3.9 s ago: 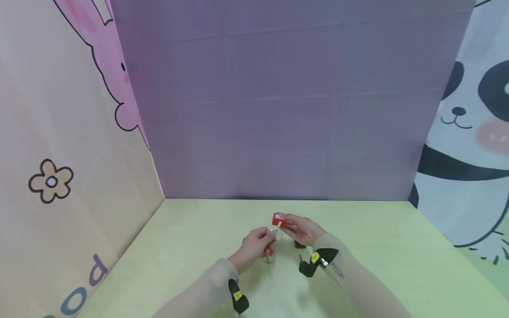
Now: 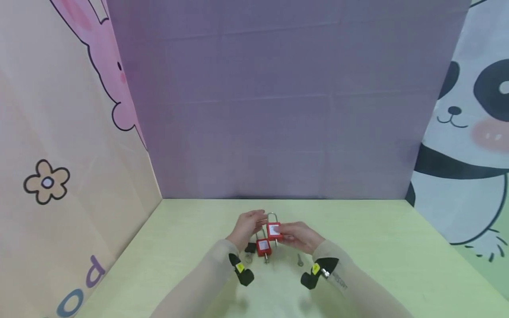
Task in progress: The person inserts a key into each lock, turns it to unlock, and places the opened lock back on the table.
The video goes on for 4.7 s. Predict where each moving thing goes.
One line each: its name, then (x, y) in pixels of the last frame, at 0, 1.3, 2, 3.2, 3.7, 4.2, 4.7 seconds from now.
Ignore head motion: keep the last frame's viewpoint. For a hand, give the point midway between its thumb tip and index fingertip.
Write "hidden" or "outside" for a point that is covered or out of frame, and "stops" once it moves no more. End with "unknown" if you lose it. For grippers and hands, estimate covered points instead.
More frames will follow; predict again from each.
red padlock: (274, 231) (265, 239) (264, 240) (265, 240) (266, 239) (269, 238) (279, 235)
left hand: (265, 212) (270, 216) (268, 218) (269, 216) (248, 218) (238, 229) (238, 229)
right hand: (276, 228) (268, 237) (266, 238) (269, 237) (270, 237) (272, 235) (281, 234)

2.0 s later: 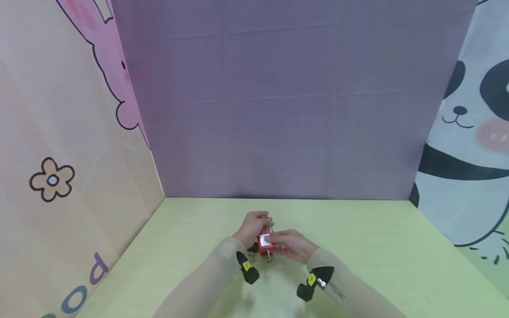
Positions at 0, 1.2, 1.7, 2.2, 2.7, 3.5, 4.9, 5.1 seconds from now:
red padlock: (266, 239) (267, 240) (268, 239) (271, 237) (281, 235) (279, 244) stops
left hand: (271, 217) (272, 215) (250, 217) (240, 228) stops
right hand: (268, 238) (271, 236) (272, 236) (274, 235) (283, 234) (284, 240) stops

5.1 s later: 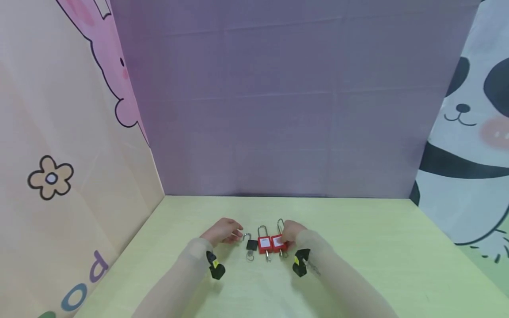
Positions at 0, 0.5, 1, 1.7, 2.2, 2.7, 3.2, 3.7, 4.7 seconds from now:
left hand: (242, 228) (242, 227) (242, 228) (242, 229) (241, 228) (244, 225) (273, 224) (303, 267) (300, 265)
right hand: (282, 239) (282, 240) (288, 231) (291, 232) (298, 210) (315, 220) (316, 226) (316, 226) (317, 221)

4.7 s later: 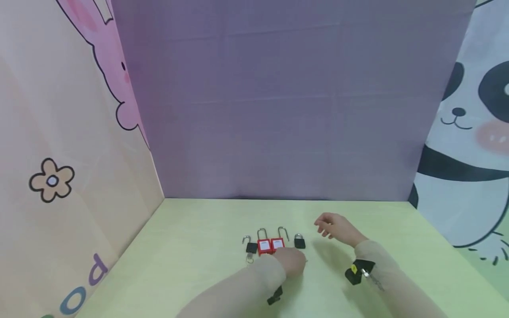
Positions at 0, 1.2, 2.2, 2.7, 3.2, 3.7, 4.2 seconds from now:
small black padlock: (300, 242) (300, 242) (300, 243) (289, 222) (282, 221) (279, 222) (278, 221)
small silver key: hidden (258, 218) (258, 219) (261, 221) (266, 223) (278, 232) (277, 230)
left hand: (300, 267) (263, 222) (263, 224) (266, 226) (271, 229) (280, 235) (282, 236)
right hand: (316, 224) (315, 226) (301, 241) (287, 221) (281, 219) stops

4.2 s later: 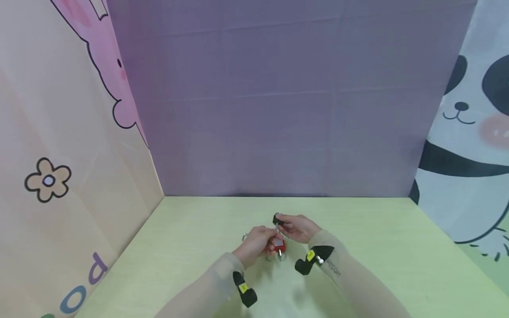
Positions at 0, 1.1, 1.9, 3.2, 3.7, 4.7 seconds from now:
left hand: (281, 234) (279, 234) (280, 233) (273, 229) (270, 209) (270, 215)

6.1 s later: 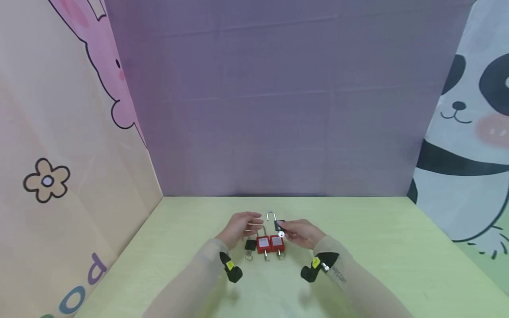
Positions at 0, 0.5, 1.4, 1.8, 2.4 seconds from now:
small black padlock: (279, 224) (281, 226) (301, 231) (300, 236) hidden
left hand: (258, 216) (239, 223) (234, 233) (235, 234) unknown
right hand: (278, 225) (281, 225) (301, 231) (301, 234) unknown

